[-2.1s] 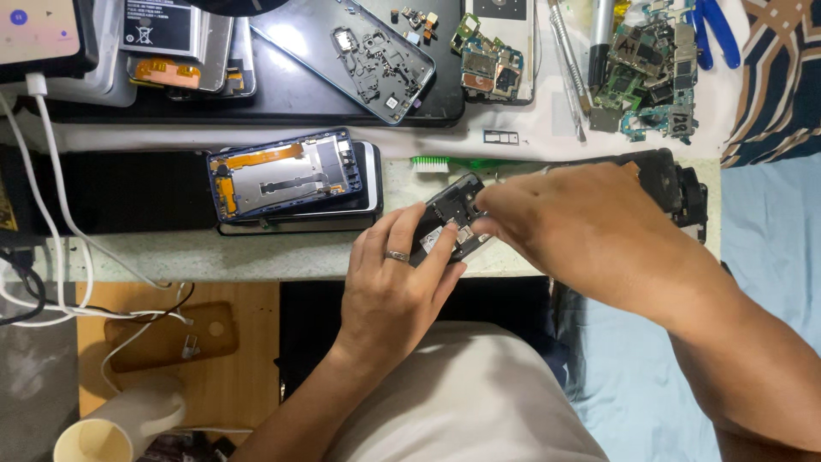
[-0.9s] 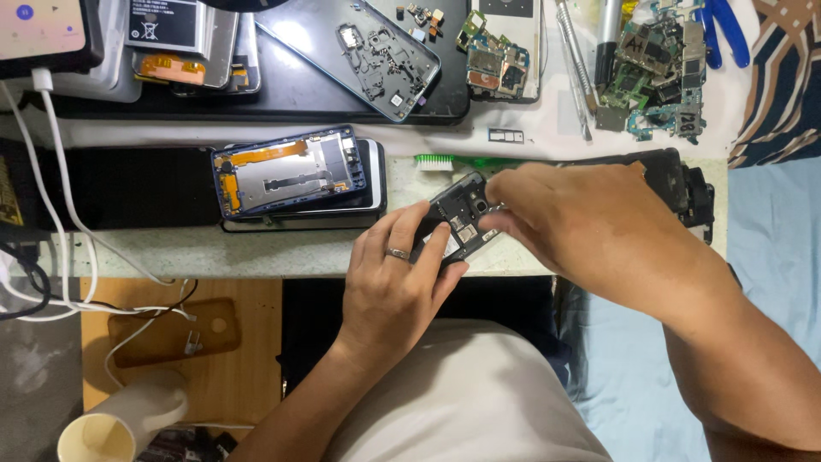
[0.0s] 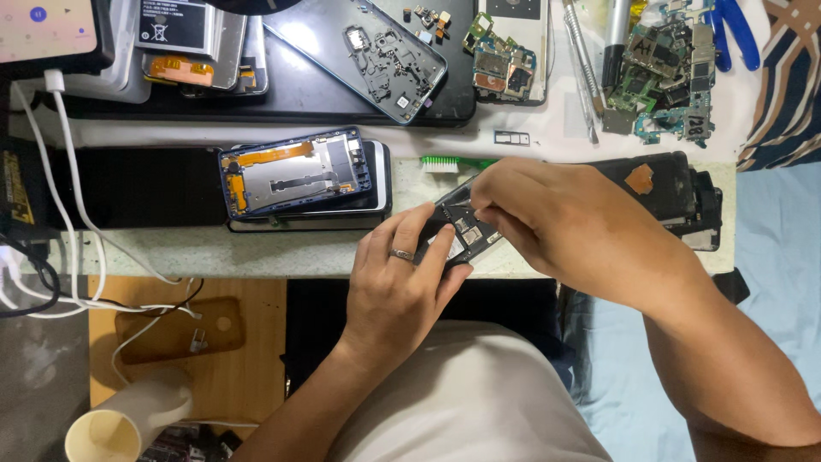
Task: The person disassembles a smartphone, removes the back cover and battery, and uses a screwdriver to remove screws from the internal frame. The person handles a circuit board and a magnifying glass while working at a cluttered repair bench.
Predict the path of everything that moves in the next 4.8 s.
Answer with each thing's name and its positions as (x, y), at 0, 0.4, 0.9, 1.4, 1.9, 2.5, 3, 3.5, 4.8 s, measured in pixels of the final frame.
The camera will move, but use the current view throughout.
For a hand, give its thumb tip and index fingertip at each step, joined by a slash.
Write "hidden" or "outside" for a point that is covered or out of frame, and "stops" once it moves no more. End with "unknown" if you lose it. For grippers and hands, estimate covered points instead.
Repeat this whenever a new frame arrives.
right hand: (487, 220)/(489, 201) (471, 216)/(477, 197) (473, 220)/(478, 211) (452, 204)/(462, 190) (442, 202)/(455, 180) (456, 215)/(445, 189) (457, 211)/(454, 175) (492, 222)/(489, 200) (503, 265)/(501, 242)

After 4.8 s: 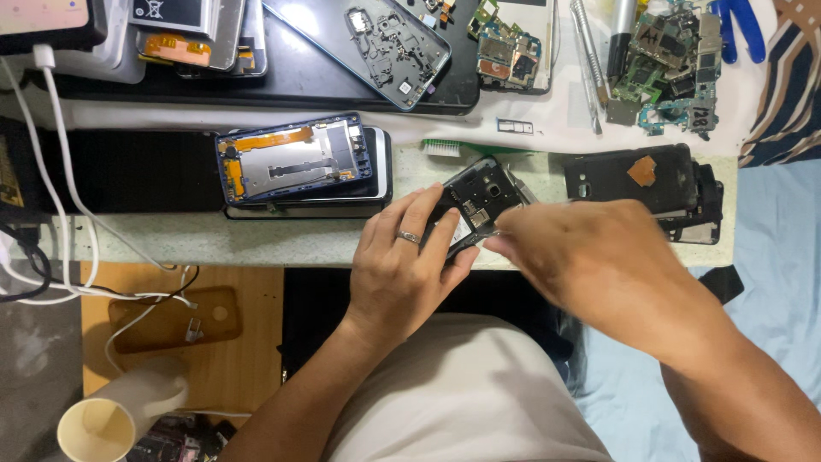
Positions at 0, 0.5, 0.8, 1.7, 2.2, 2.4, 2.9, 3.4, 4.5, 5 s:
silver precision screwdriver with red cap: hidden hidden hidden hidden (504, 235) (540, 214) (553, 206) (550, 203) (514, 184) (506, 183)
left hand: (468, 249)/(451, 211) (466, 251)/(452, 211) (468, 251)/(452, 209) (474, 249)/(469, 235) (480, 246)/(471, 233) (481, 241)/(470, 244) (478, 233)/(471, 246) (464, 245)/(463, 240) (441, 152)/(427, 156) (407, 77)/(395, 77)
right hand: (507, 255)/(506, 232) (506, 256)/(487, 215) (515, 253)/(496, 223) (522, 265)/(492, 225) (541, 266)/(531, 237) (561, 237)/(562, 219) (570, 224)/(577, 215) (570, 220)/(572, 206) (503, 204)/(514, 198) (502, 203)/(513, 198)

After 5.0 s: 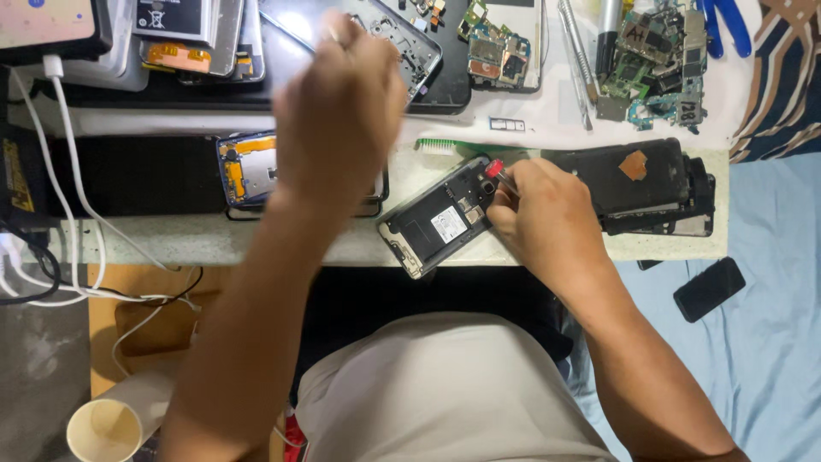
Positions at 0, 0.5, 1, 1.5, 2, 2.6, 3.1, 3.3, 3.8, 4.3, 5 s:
black smartphone with back cover removed: (444, 218) (480, 211) (483, 195) (485, 181) (493, 203) (489, 207) (470, 215) (471, 215) (471, 215) (473, 216) (491, 210)
silver precision screwdriver with red cap: (505, 181) (530, 185) (517, 187) (517, 183) (536, 177) (565, 189) (543, 195) (543, 194) (532, 201) (532, 198) (564, 197)
left hand: (403, 77)/(391, 76) (464, 209)/(468, 206) (482, 207)/(475, 199) (485, 206)/(475, 196) (483, 203)/(471, 202) (478, 211)/(470, 200) (458, 225)/(473, 208) (461, 225)/(471, 207) (458, 223)/(472, 206) (460, 226)/(472, 209) (490, 209)/(481, 202)
right hand: (501, 201)/(512, 196) (515, 197)/(523, 190) (504, 205)/(518, 199) (505, 198)/(517, 191) (525, 184)/(524, 194) (547, 190)/(590, 149) (523, 200)/(558, 161) (523, 199)/(557, 160) (519, 211)/(534, 189) (515, 215)/(535, 175) (546, 204)/(567, 180)

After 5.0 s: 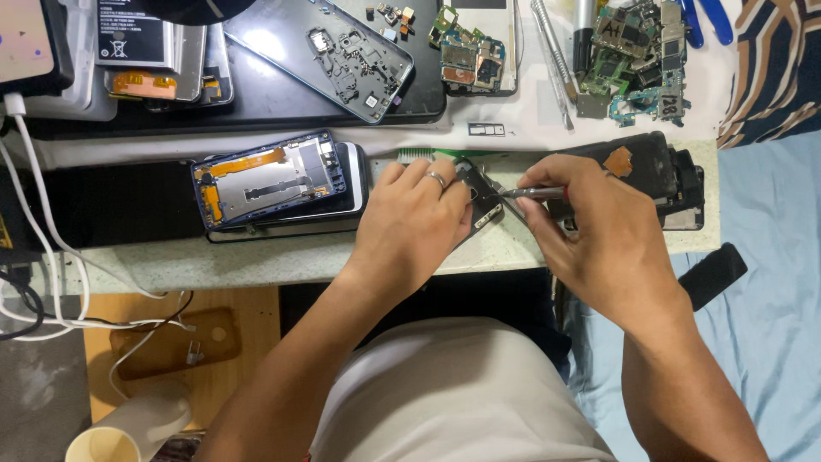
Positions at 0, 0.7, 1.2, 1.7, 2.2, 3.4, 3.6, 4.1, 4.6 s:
black smartphone with back cover removed: (470, 209) (475, 208) (478, 208) (481, 208) (477, 207) (480, 208) (481, 209) (482, 210) (442, 235)
silver precision screwdriver with red cap: (536, 193) (531, 195) (519, 192) (512, 189) (518, 186) (523, 195) (525, 197) (598, 186) (497, 196)
right hand: (520, 200)/(537, 175) (517, 205)/(531, 176) (511, 202)/(525, 180) (507, 205)/(510, 173) (508, 199)/(517, 174) (510, 209)/(517, 186) (513, 212)/(517, 189) (568, 189)/(609, 147) (487, 202)/(498, 193)

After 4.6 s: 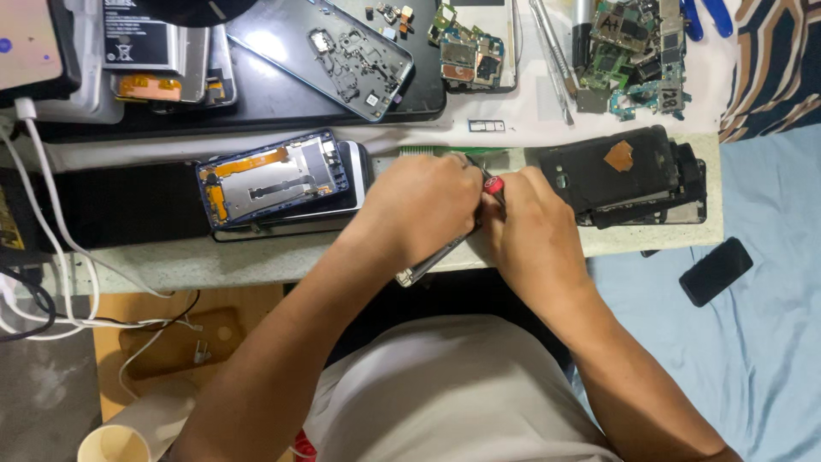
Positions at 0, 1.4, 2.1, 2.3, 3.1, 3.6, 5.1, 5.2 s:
black smartphone with back cover removed: (443, 234) (426, 224) (424, 225) (427, 224) (424, 224) (428, 225) (459, 235) (459, 235)
silver precision screwdriver with red cap: (498, 195) (474, 123) (446, 173) (442, 175) (419, 174) (399, 62) (443, 192) (441, 192)
left hand: (466, 208)/(457, 198) (351, 57)/(341, 55) (418, 261)/(398, 238) (430, 274)/(383, 219) (434, 279)/(355, 204) (434, 280)/(364, 205) (425, 276)/(423, 245) (425, 276)/(423, 245)
right hand: (488, 201)/(498, 192) (457, 138)/(474, 139) (437, 186)/(443, 173) (437, 189)/(442, 179) (436, 196)/(443, 186) (382, 72)/(396, 71) (427, 205)/(431, 151) (425, 206)/(426, 158)

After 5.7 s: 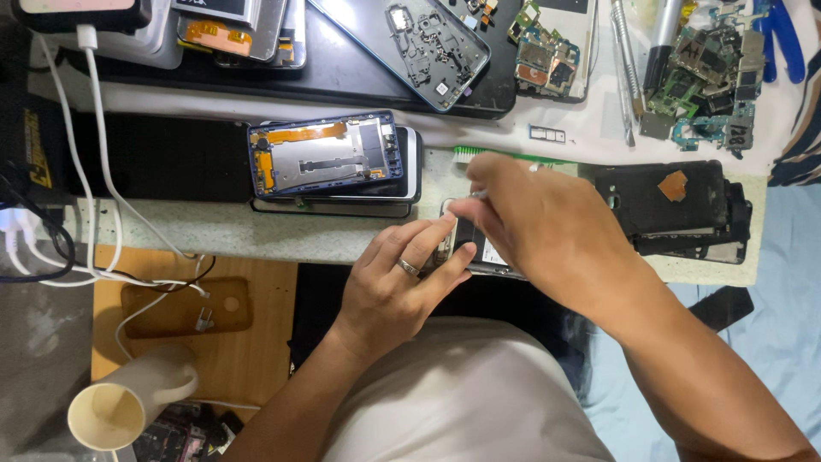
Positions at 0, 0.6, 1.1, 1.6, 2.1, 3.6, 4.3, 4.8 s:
silver precision screwdriver with red cap: (478, 194) (480, 189) (481, 185) hidden hidden (535, 207) (523, 212) (524, 207)
left hand: (463, 277)/(469, 247) (462, 276)/(467, 244) (462, 265)/(468, 240) (459, 262)/(463, 238) (460, 264)/(464, 238) (451, 204)/(451, 203) (462, 197)/(452, 200) (462, 193)/(457, 195)
right hand: (463, 208)/(479, 174) (478, 209)/(474, 178) (476, 195)/(480, 169) (471, 193)/(480, 167) (475, 197)/(482, 167) (520, 217)/(541, 188) (514, 225)/(524, 198) (517, 222)/(528, 191)

